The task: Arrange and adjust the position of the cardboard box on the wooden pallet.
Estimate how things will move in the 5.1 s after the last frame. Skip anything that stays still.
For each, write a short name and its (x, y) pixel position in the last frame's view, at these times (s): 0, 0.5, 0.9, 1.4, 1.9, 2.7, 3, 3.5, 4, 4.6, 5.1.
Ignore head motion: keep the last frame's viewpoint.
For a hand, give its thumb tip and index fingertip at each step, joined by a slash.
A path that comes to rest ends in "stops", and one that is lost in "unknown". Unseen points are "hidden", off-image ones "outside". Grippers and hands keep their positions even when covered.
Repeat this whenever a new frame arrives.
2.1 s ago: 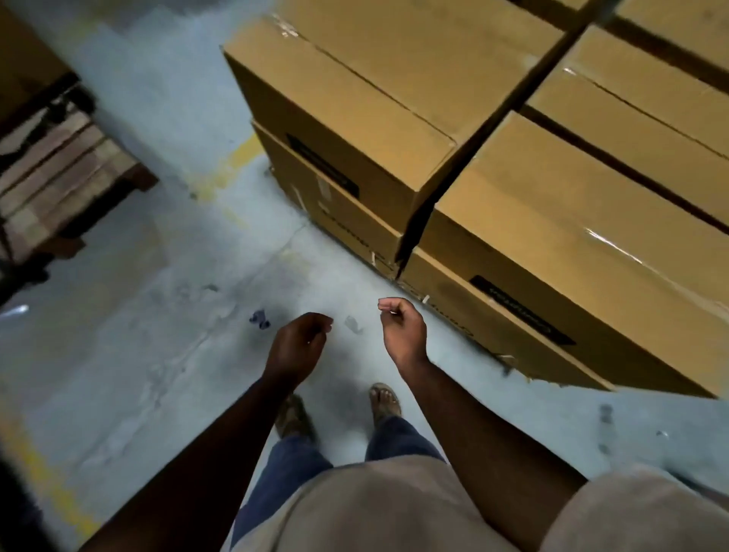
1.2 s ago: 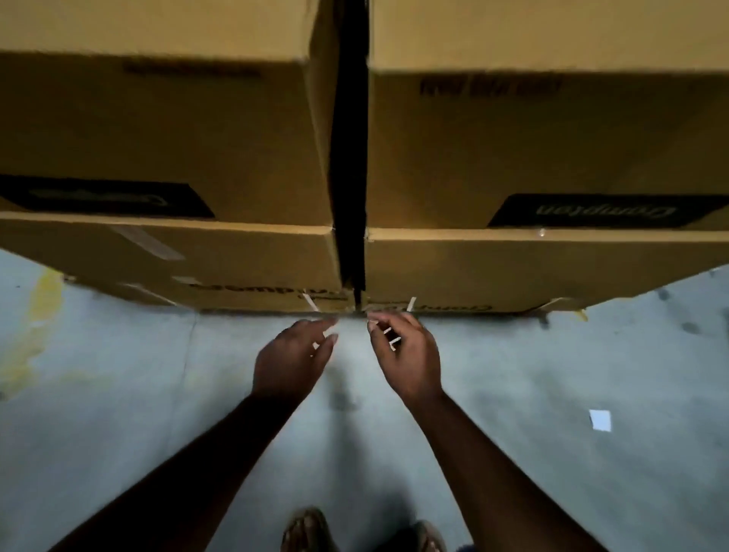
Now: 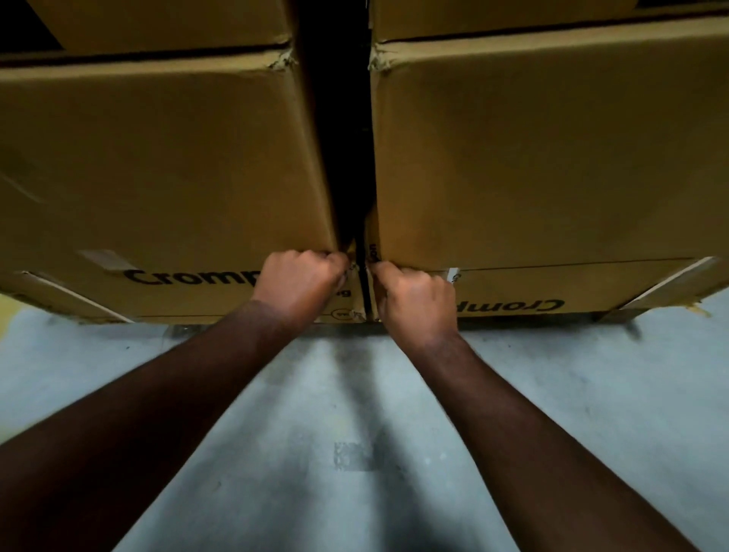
plain brown cardboard box: (547, 154) (547, 154) (547, 154) (547, 154) (547, 154) (622, 177) (606, 178) (558, 181) (578, 179) (512, 188) (512, 188)
left hand: (336, 271)/(328, 271) (350, 270)/(345, 267) (317, 288)/(310, 287) (332, 312)/(308, 286) (335, 271)/(342, 255) (415, 178)/(394, 150) (423, 174)/(390, 155) (404, 158)/(370, 165) (400, 241)/(335, 173) (134, 231)/(107, 224) outside
right hand: (387, 278)/(378, 269) (373, 273)/(374, 265) (440, 295)/(432, 290) (392, 304)/(380, 294) (406, 281)/(387, 264) outside outside outside outside (330, 303)/(343, 238) (286, 229)/(296, 215)

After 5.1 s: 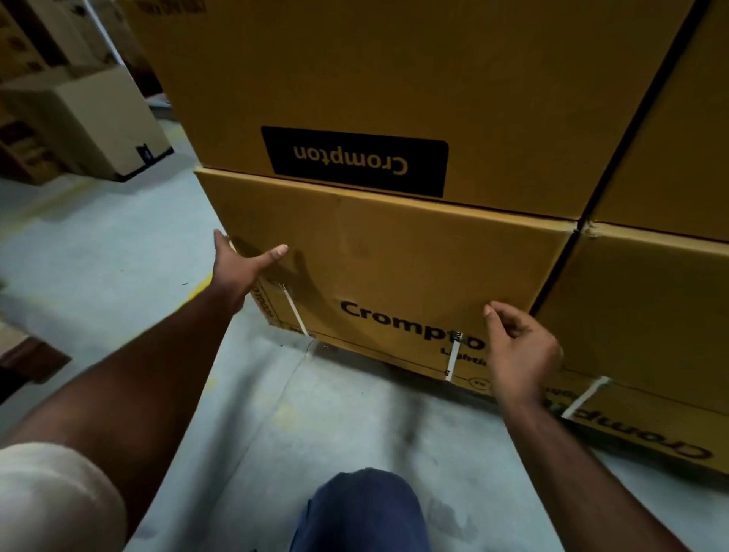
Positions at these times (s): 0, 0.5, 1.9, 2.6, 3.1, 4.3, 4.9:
strapped Crompton carton with handling symbols: (382, 336) (382, 336) (382, 336) (382, 336) (382, 336) (382, 336) (320, 312)
left hand: (287, 246)/(231, 227) (293, 243)/(234, 226) (263, 192)/(271, 190) outside outside (267, 180)/(284, 190) (300, 210)/(319, 204)
right hand: (493, 310)/(500, 301) (494, 311)/(497, 305) (360, 155)/(349, 153) (36, 26)/(27, 9) (176, 23)/(176, 21) (248, 243)/(246, 246) (272, 246)/(260, 282)

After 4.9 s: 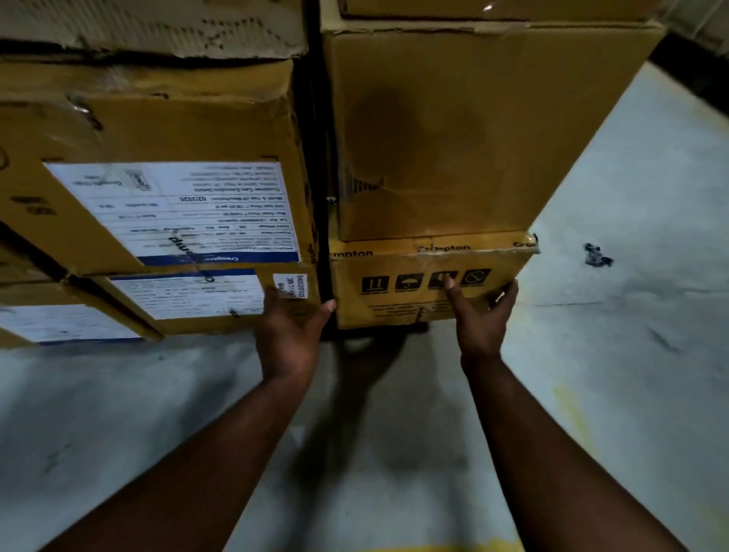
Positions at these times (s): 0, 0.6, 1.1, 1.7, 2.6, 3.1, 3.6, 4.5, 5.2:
strapped Crompton carton with white label: (63, 316) (63, 316) (63, 316) (63, 316) (63, 316) (63, 316) (63, 316) (59, 319) (44, 313)
left hand: (331, 301)/(292, 288) (341, 299)/(289, 286) (343, 308)/(338, 307) (346, 298)/(342, 301) (207, 325)/(195, 310) (88, 299)/(58, 283) (26, 293)/(14, 270) outside outside
right hand: (447, 278)/(501, 270) (433, 290)/(505, 281) (536, 278)/(512, 266) (525, 245)/(491, 239) (339, 312)/(342, 303) (283, 279)/(312, 243) (248, 298)/(277, 265) (85, 335)/(123, 299) (98, 336)/(119, 305)

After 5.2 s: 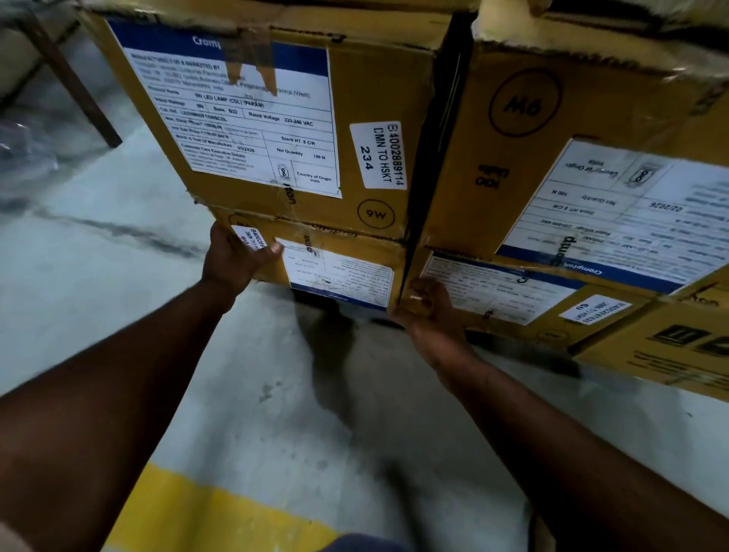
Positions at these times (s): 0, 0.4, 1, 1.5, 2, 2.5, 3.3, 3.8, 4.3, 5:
strapped Crompton carton with white label: (319, 264) (321, 268) (304, 251) stops
strapped Crompton carton with blue-white label and 234 sticker: (268, 125) (268, 125) (267, 135) (303, 136) (303, 137) (300, 139) (302, 130) stops
left hand: (282, 247)/(245, 222) (270, 255)/(246, 223) (92, 3)/(123, 56) (209, 7)/(154, 64) (299, 78)/(142, 26) (340, 122)/(305, 27) outside outside outside outside
right hand: (388, 304)/(410, 279) (397, 305)/(414, 278) (595, 262)/(625, 235) (697, 206)/outside (608, 225)/outside (539, 221)/(700, 111) outside outside outside outside

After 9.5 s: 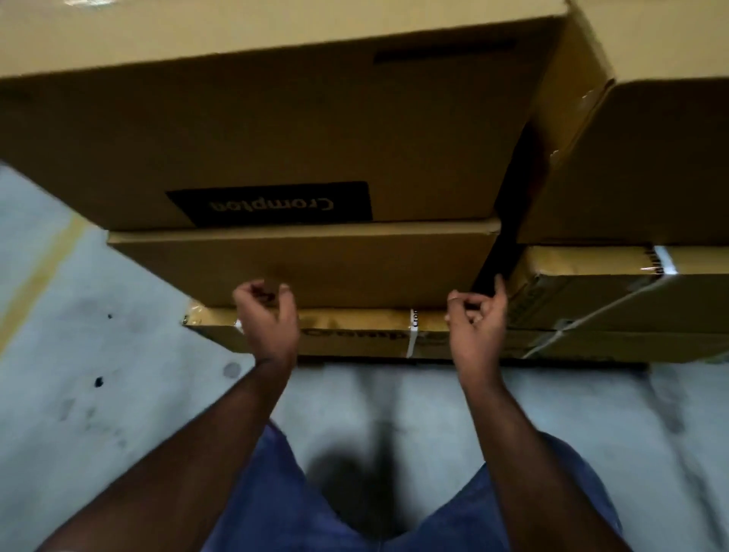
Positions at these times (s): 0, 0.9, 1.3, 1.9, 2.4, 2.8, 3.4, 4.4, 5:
plain brown cardboard box: (313, 267) (317, 280) (321, 282) (323, 295) (322, 299) (329, 306) stops
left hand: (283, 287)/(265, 282) (201, 263)/(162, 258) (213, 264)/(164, 259) (220, 274)/(167, 269) (233, 288)/(171, 274) (349, 338)/(320, 327) (415, 315)/(403, 332) (418, 311)/(417, 339) (512, 261)/(520, 225)
right hand: (456, 295)/(498, 277) (437, 297)/(489, 277) (442, 288)/(491, 272) (464, 289)/(506, 275) (450, 297)/(502, 282) (478, 326)/(498, 304) (482, 332)/(485, 338) (479, 329)/(476, 333) (553, 277)/(556, 262)

